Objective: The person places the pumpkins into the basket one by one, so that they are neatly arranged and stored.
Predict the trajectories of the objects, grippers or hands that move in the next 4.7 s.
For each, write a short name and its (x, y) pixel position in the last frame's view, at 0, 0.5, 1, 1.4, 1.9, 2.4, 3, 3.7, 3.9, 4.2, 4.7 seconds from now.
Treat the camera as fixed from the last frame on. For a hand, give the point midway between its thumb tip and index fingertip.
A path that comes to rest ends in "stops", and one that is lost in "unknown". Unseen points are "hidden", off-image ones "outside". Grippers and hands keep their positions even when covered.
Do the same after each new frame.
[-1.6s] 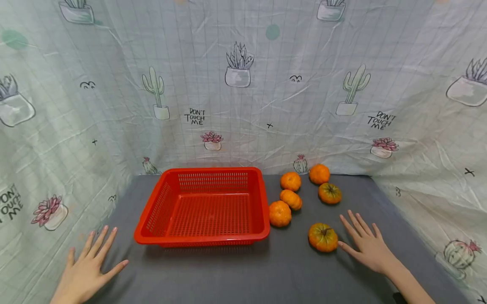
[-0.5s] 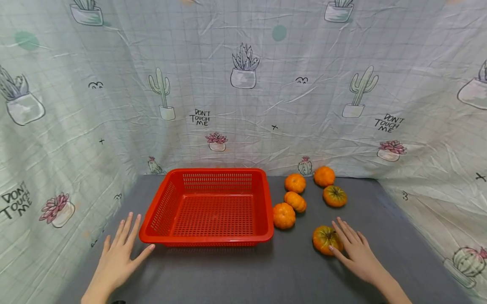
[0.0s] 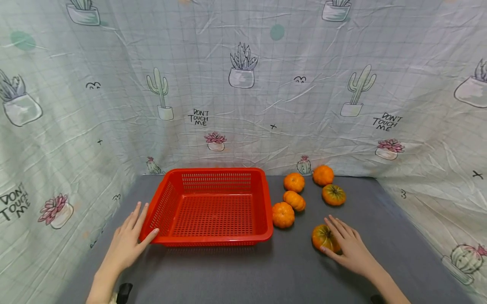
green-orange pumpkin: (326, 239) (326, 239) (326, 239) (326, 241) (324, 241) (323, 240) (322, 241) (320, 239) (319, 238) (315, 234) (305, 221)
right hand: (321, 235) (323, 235) (322, 237) (324, 236) (321, 241) (318, 241) (316, 244) (313, 241) (311, 240) (308, 233) (300, 221)

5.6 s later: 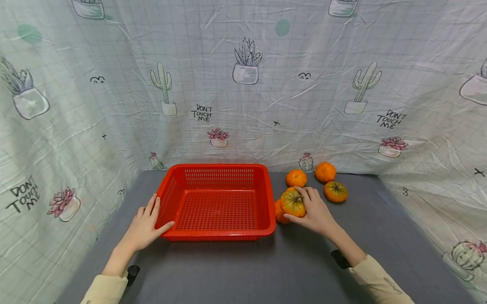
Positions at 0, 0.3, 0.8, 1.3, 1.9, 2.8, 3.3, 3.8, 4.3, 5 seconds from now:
green-orange pumpkin: (294, 203) (288, 199) (280, 194) (268, 187) (257, 181) (250, 182) (248, 183) (242, 189) (243, 191) (246, 192)
right hand: (289, 203) (283, 198) (275, 193) (264, 186) (254, 180) (245, 181) (245, 184) (240, 189) stops

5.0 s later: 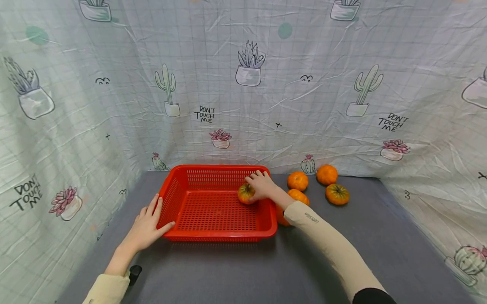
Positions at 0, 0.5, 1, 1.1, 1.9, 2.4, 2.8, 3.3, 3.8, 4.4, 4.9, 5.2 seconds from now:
right hand: (244, 191) (248, 191) (253, 198) (253, 199) (265, 209) (277, 209) (289, 209) (312, 201) (329, 196) (337, 192) (337, 185) (336, 185)

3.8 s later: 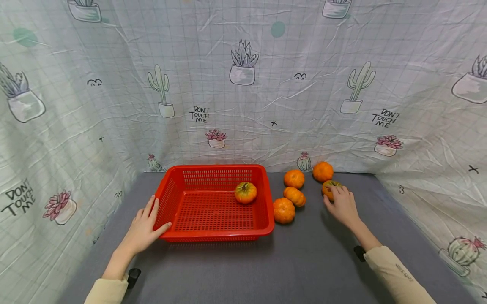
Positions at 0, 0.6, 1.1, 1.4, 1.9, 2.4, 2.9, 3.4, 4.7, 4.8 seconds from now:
green-orange pumpkin: (333, 191) (332, 191) (332, 190) (331, 190) (331, 190) (332, 190) (331, 191) (334, 193) (318, 202) (316, 202)
right hand: (325, 193) (333, 189) (333, 182) (332, 182) (330, 185) (329, 187) (330, 190) (332, 192) (315, 203) (314, 204)

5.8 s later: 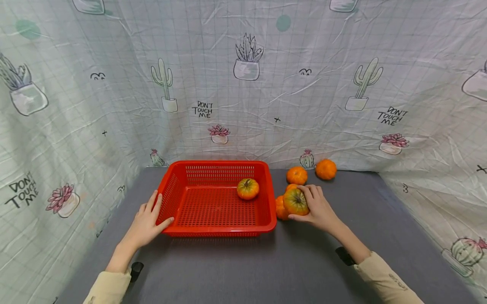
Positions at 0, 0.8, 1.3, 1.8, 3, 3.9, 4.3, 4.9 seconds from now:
green-orange pumpkin: (297, 202) (277, 203) (266, 202) (257, 200) (249, 206) (248, 209) stops
right hand: (292, 203) (272, 203) (261, 202) (252, 201) (245, 208) stops

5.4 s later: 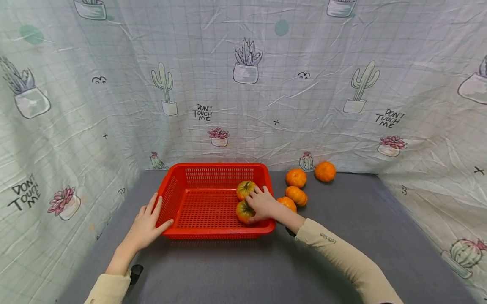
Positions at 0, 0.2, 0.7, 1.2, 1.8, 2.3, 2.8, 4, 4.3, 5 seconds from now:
right hand: (244, 212) (244, 211) (251, 205) (265, 207) (287, 206) (307, 200) (319, 195) (332, 172) (330, 168) (323, 169)

